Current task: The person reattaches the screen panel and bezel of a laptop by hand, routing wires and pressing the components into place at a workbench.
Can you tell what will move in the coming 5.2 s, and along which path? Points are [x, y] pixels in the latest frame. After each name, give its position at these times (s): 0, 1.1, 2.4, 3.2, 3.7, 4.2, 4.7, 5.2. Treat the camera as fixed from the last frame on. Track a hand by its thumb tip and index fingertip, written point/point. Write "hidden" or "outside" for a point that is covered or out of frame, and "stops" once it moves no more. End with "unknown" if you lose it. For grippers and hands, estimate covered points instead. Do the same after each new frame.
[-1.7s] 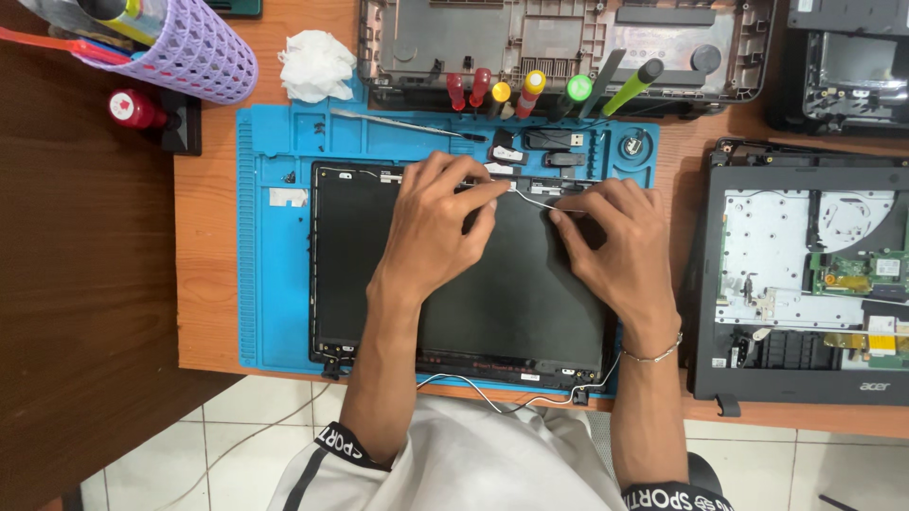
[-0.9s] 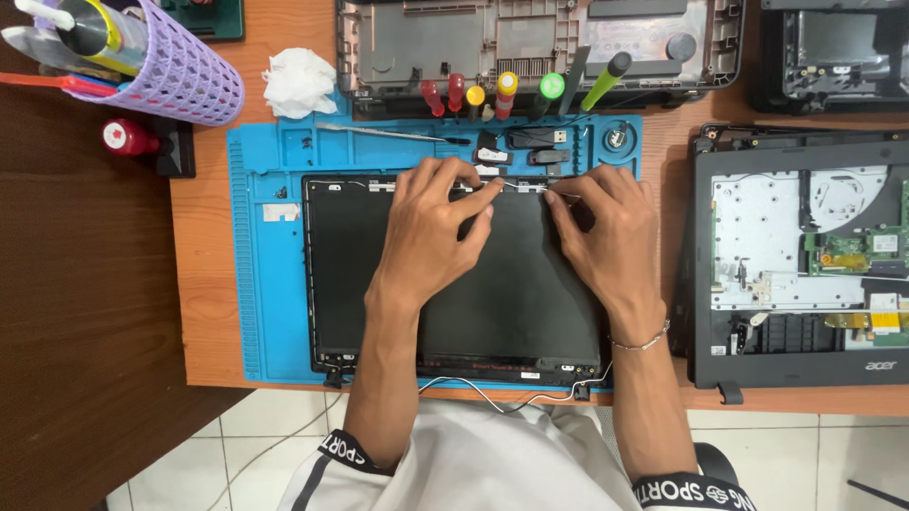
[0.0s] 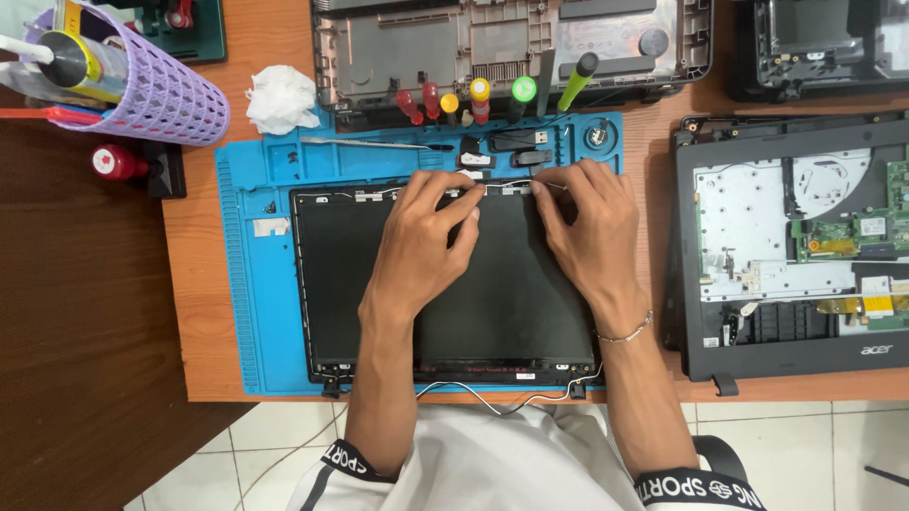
thin white antenna wire: [547, 185] [551, 197] [598, 187] [597, 204] [598, 197] [597, 204] [594, 209] [600, 194]
left hand: [473, 216]/[483, 190] [477, 216]/[490, 190] [496, 220]/[511, 192] [512, 226]/[524, 191] [530, 232]/[541, 191] [534, 221]/[544, 185] [538, 215]/[550, 183] [514, 203]/[534, 176]
right hand: [535, 186]/[541, 181] [535, 198]/[545, 198] [579, 182]/[588, 179] [574, 192]/[585, 192] [582, 185]/[592, 184] [581, 191]/[591, 189] [578, 199]/[587, 194] [584, 179]/[594, 178]

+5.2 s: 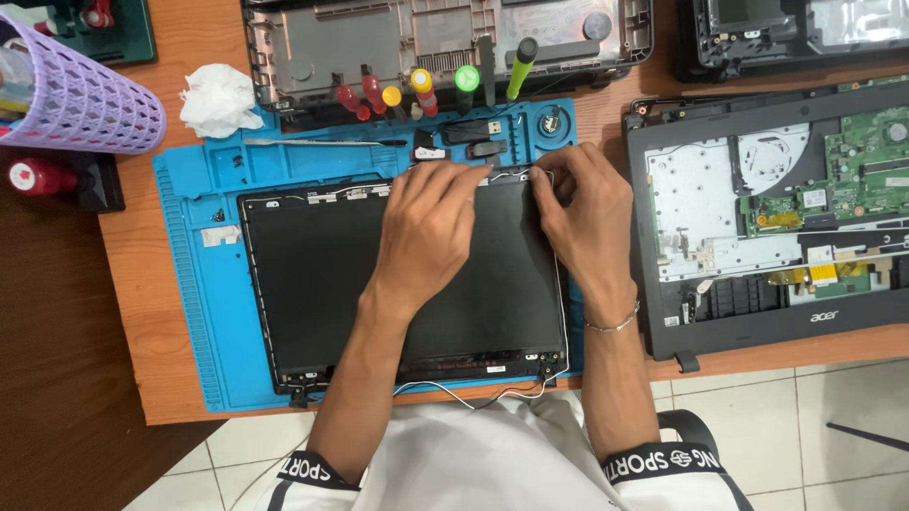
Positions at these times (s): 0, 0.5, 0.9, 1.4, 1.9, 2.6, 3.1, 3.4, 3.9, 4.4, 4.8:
thin white antenna wire: [551, 185] [551, 181] [556, 181] [556, 191] [559, 191] [556, 198] [558, 210] [563, 205] [564, 202] [555, 211] [550, 209]
left hand: [467, 199]/[484, 171] [478, 209]/[498, 172] [487, 215]/[510, 176] [493, 217]/[515, 173] [513, 213]/[531, 174] [528, 212]/[539, 171] [528, 212]/[540, 171] [526, 213]/[538, 171] [525, 213]/[538, 169] [530, 211]/[542, 167] [518, 212]/[547, 167]
right hand: [535, 170]/[544, 169] [549, 166]/[554, 161] [551, 167]/[556, 165] [554, 191]/[563, 186] [558, 180]/[564, 181] [554, 200]/[563, 189] [560, 218]/[566, 205] [567, 212]/[572, 203] [572, 202]/[577, 195] [556, 222]/[561, 207] [544, 232]/[551, 208]

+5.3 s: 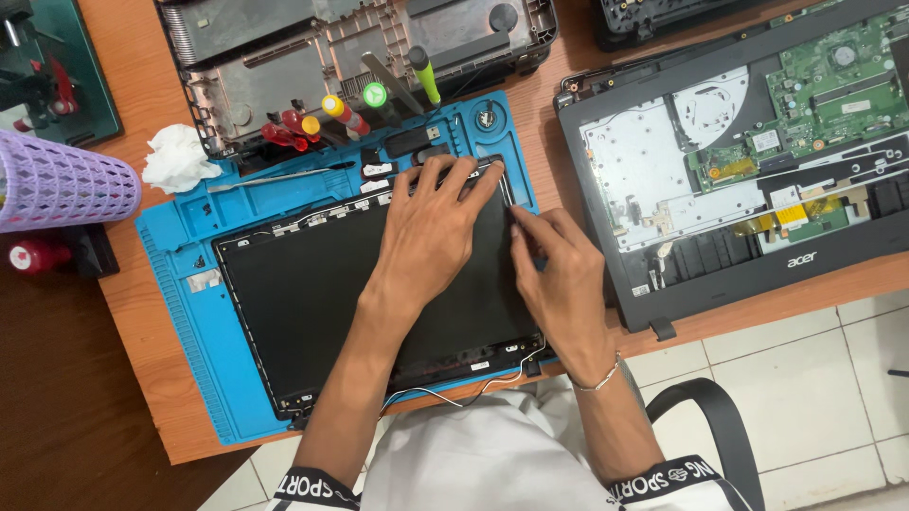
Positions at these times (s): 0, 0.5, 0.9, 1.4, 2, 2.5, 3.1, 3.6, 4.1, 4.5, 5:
thin white antenna wire: [510, 206] [511, 205] [516, 200] [520, 204] [535, 220] [531, 226] [528, 226] [536, 239] [539, 245] [536, 253] [537, 266]
left hand: [464, 209]/[494, 163] [465, 212]/[498, 168] [467, 215]/[503, 170] [475, 219]/[504, 181] [470, 225]/[512, 182] [473, 229]/[519, 190] [495, 244]/[512, 204] [481, 250]/[521, 215] [480, 258]/[523, 221] [493, 259]/[522, 225] [496, 275]/[527, 249]
right hand: [515, 229]/[515, 205] [518, 237]/[514, 203] [519, 238]/[517, 202] [518, 238]/[514, 207] [546, 244]/[546, 220] [537, 255]/[535, 227] [538, 269]/[530, 230] [542, 273]/[537, 243] [550, 277]/[545, 247] [546, 292]/[541, 265] [537, 310]/[534, 278]

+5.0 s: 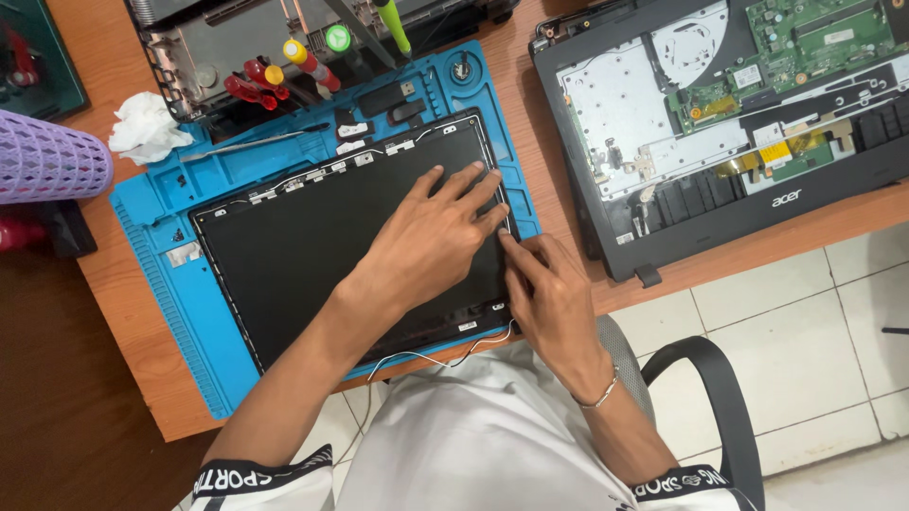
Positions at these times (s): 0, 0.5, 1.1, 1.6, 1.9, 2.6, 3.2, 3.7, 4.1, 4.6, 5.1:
thin white antenna wire: [507, 221] [512, 229] [515, 235] [515, 246] [514, 254] [521, 268] [519, 278] [522, 283] [520, 290] [524, 299] [526, 302]
left hand: [466, 233]/[496, 205] [461, 237]/[499, 205] [465, 245]/[498, 215] [465, 256]/[506, 227] [476, 265]/[501, 237] [470, 276]/[509, 249] [509, 329]/[504, 263] [512, 343]/[510, 270] [510, 334]/[508, 277] [517, 341]/[512, 284] [515, 335]/[514, 288]
right hand: [509, 267]/[503, 233] [520, 265]/[517, 241] [529, 266]/[523, 239] [525, 282]/[520, 258] [521, 299]/[515, 263] [531, 299]/[530, 277] [527, 314]/[528, 290] [531, 314]/[532, 293] [522, 328]/[523, 305] [538, 331]/[537, 311] [530, 335]/[529, 313]

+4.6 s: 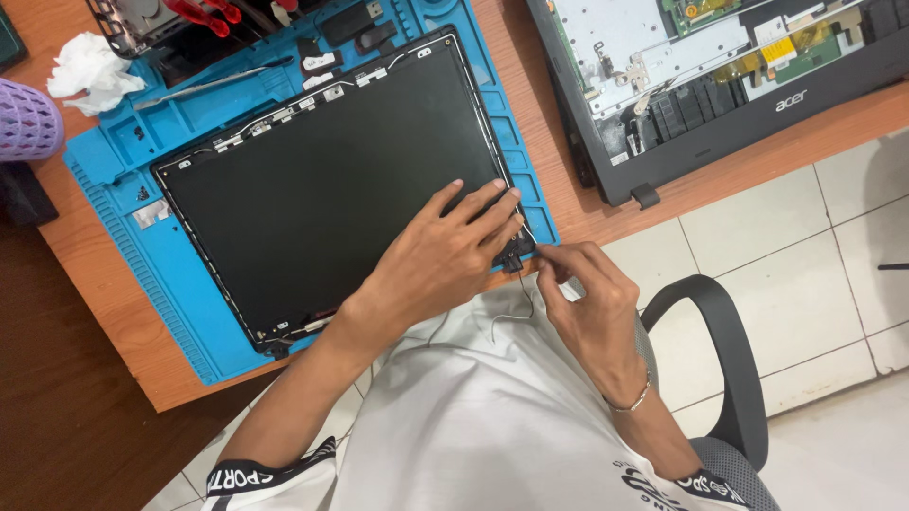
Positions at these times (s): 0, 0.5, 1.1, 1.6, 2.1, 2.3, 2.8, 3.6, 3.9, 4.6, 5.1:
left hand: [524, 274]/[515, 216] [521, 269]/[517, 220] [507, 261]/[514, 229] [497, 287]/[490, 286] [495, 284]/[494, 282] [493, 279]/[488, 270] [492, 293]/[492, 276] [492, 248]/[482, 248] [505, 250]/[491, 251] [492, 255]/[500, 250] [498, 255]/[505, 247]
right hand: [544, 264]/[543, 242] [536, 268]/[534, 245] [560, 260]/[532, 235] [559, 260]/[530, 238] [553, 264]/[531, 239] stops

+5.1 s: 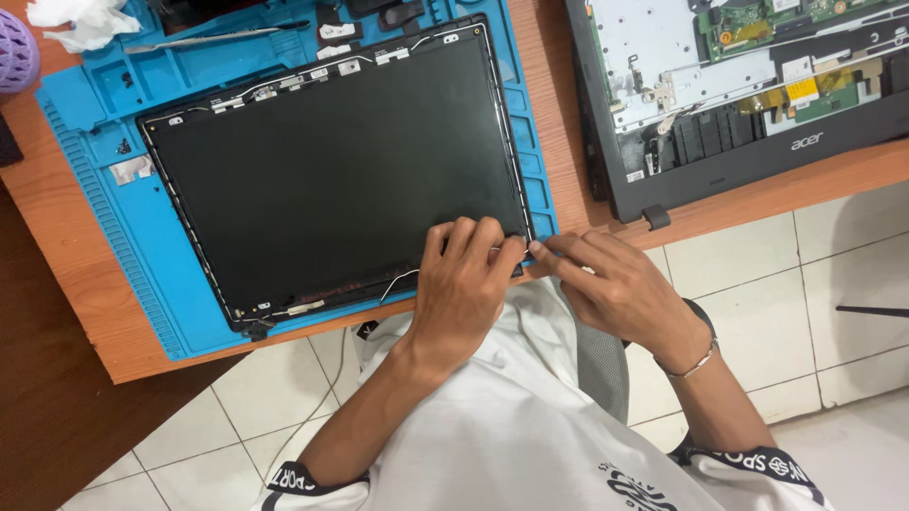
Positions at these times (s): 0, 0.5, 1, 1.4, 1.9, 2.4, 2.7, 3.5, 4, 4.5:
left hand: [507, 257]/[516, 250] [509, 247]/[507, 243] [503, 255]/[506, 246] [506, 267]/[508, 254] [471, 267]/[482, 256] [482, 267]/[491, 255] [490, 268]/[498, 250] [484, 272]/[495, 260] [484, 275]/[496, 270] [480, 270]/[490, 253]
right hand: [562, 275]/[538, 250] [568, 285]/[542, 255] [564, 283]/[534, 246] [567, 278]/[531, 249] [558, 271]/[534, 247] [551, 268]/[528, 246] [547, 274]/[522, 252] [552, 277]/[524, 255] [555, 275]/[525, 254] [544, 276]/[518, 261]

